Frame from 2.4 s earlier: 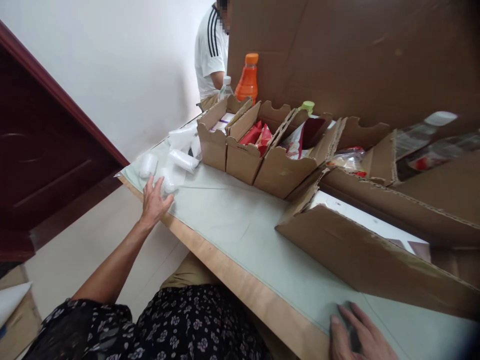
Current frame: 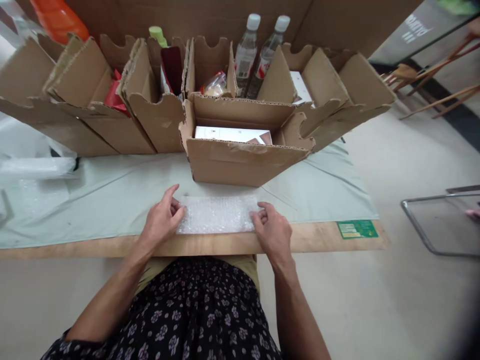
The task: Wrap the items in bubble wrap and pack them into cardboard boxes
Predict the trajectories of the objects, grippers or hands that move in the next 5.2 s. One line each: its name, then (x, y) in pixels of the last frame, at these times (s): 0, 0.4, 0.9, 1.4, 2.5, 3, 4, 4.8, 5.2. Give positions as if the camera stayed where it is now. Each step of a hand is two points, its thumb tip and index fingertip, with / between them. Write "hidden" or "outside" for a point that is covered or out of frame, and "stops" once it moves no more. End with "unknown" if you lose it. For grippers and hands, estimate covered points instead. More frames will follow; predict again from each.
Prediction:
folded bubble wrap sheet: (218, 214) (219, 214) (227, 216) (223, 214) (24, 199) (15, 205) stops
large bubble wrap sheet: (37, 167) (37, 167) (37, 167) (37, 167) (37, 167) (6, 147) (186, 220) (207, 218) (223, 241)
left hand: (182, 207)/(176, 186) (194, 219)/(204, 203) (197, 225)/(204, 207) (192, 215)/(192, 213) outside (3, 162)/(1, 155) (173, 227)/(181, 214) (174, 212)/(181, 216) (177, 211)/(176, 207)
right hand: (255, 210)/(258, 206) (231, 216)/(226, 203) (261, 221)/(260, 208) (247, 206)/(249, 206) (206, 216)/(212, 210) (209, 215)/(211, 211) (212, 219)/(212, 205) (248, 223)/(243, 218) (265, 232)/(259, 238)

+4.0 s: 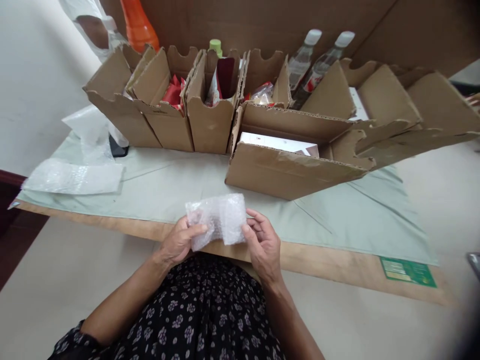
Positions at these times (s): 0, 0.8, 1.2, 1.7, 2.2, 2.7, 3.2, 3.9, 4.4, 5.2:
large bubble wrap sheet: (217, 220) (238, 222) (252, 248) (245, 235) (239, 233) (241, 236) (241, 226) (234, 230) (215, 225) (219, 220)
left hand: (208, 224)/(212, 213) (211, 210)/(212, 215) (211, 209)/(207, 206) (219, 204)/(217, 181) (230, 233)/(236, 211) (197, 264)/(217, 244) (211, 227)/(207, 234) (200, 211)/(199, 206) (195, 238)/(209, 229) (200, 232)/(203, 233)
right hand: (244, 224)/(243, 210) (280, 236)/(275, 229) (300, 249)/(291, 254) (305, 270)/(290, 259) (267, 236)/(268, 219) (281, 273)/(266, 261) (276, 232)/(278, 223) (262, 241)/(264, 226) (231, 249)/(221, 238) (228, 233)/(225, 221)

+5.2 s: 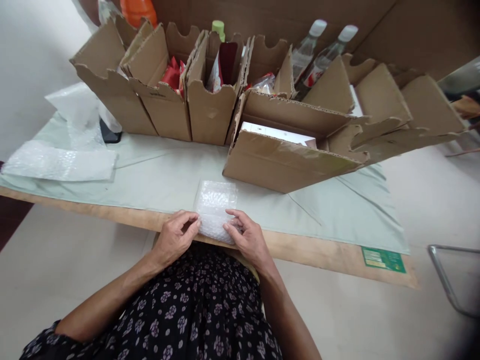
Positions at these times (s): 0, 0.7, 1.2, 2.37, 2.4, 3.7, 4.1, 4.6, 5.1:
large bubble wrap sheet: (216, 210) (217, 209) (223, 211) (250, 230) (252, 230) (342, 141) (335, 147) (327, 157) (331, 153)
left hand: (198, 221)/(200, 222) (200, 223)/(203, 208) (209, 205)/(210, 199) (241, 236)/(248, 229) (241, 236)/(250, 230) (229, 214)/(235, 211) (228, 213)/(235, 210) (230, 214)/(236, 213) (232, 175)/(218, 141)
right hand: (225, 222)/(222, 211) (222, 228)/(213, 219) (224, 215)/(231, 199) (266, 233)/(274, 206) (265, 236)/(273, 205) (347, 137)/(359, 123) (342, 141)/(335, 142) (326, 150)/(316, 157) (350, 182)/(356, 160)

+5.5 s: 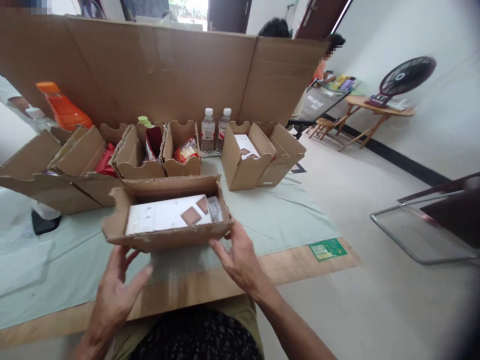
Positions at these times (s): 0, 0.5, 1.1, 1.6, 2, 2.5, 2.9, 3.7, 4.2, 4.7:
large bubble wrap sheet: (215, 209) (222, 211) (247, 198) hidden hidden hidden hidden hidden hidden hidden
cardboard box with white carton: (171, 216) (177, 218) (219, 218) (214, 196) (226, 190) (223, 154) (212, 149) stops
cardboard box with rice cracker bag: (183, 149) (183, 149) (183, 149) (183, 149) (183, 149) (183, 149) (183, 149) (222, 234) (214, 203) (202, 186)
left hand: (155, 252)/(139, 225) (155, 269)/(142, 246) (197, 292)/(185, 255) (215, 292)/(219, 248) (227, 282)/(239, 244) (224, 207)/(228, 196) (188, 272)/(200, 259) (165, 261)/(152, 237) (180, 230)/(178, 217) (105, 254)/(106, 243)
right hand: (215, 232)/(220, 209) (226, 240)/(227, 224) (256, 214)/(257, 199) (242, 184)/(237, 171) (249, 183)/(239, 176) (242, 187)/(233, 187) (212, 192)/(209, 184) (280, 254)/(280, 241) (236, 229)/(241, 223) (232, 237)/(236, 227)

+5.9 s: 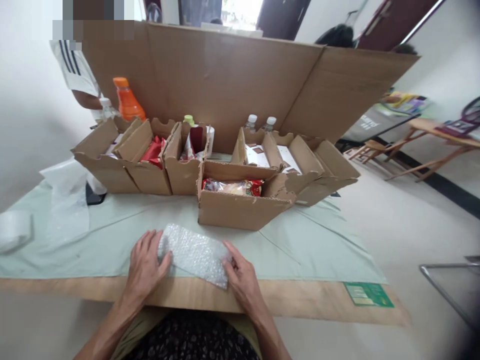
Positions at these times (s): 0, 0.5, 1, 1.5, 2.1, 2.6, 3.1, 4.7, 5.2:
folded bubble wrap sheet: (195, 255) (198, 266) (187, 254) (186, 250) (186, 252) (183, 250) (182, 264) (257, 199) (267, 208)
left hand: (168, 249)/(168, 234) (180, 238)/(182, 221) (172, 279)/(178, 268) (169, 273)/(168, 252) (171, 264)/(176, 254) (171, 250)/(173, 242) (171, 263)/(169, 239) (212, 214)/(218, 199) (220, 227)/(205, 196)
right hand: (224, 258)/(219, 242) (217, 308)/(210, 281) (204, 287)/(198, 269) (196, 276)/(187, 269) (196, 273)/(190, 266) (191, 246)/(189, 235) (191, 262)/(189, 258) (262, 195)/(262, 192) (265, 228)/(270, 223)

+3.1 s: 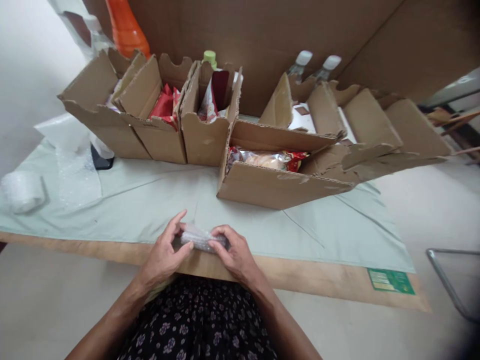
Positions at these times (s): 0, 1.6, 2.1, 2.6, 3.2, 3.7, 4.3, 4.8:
folded bubble wrap sheet: (201, 238) (305, 181) (309, 190) (298, 188) (270, 164) (263, 154) (264, 152) (265, 148)
cardboard box with rice cracker bag: (276, 167) (279, 176) (270, 176) (257, 169) (230, 174) (221, 175) (230, 172) (233, 171)
left hand: (191, 239)/(187, 214) (243, 194)/(256, 177) (250, 209)/(231, 171) unknown
right hand: (212, 240)/(210, 236) (315, 175)/(309, 170) (305, 214)/(307, 206) (306, 219)/(304, 210) (273, 173)/(286, 148) (282, 154)/(281, 134) (283, 161)/(272, 141) (282, 171)/(269, 147)

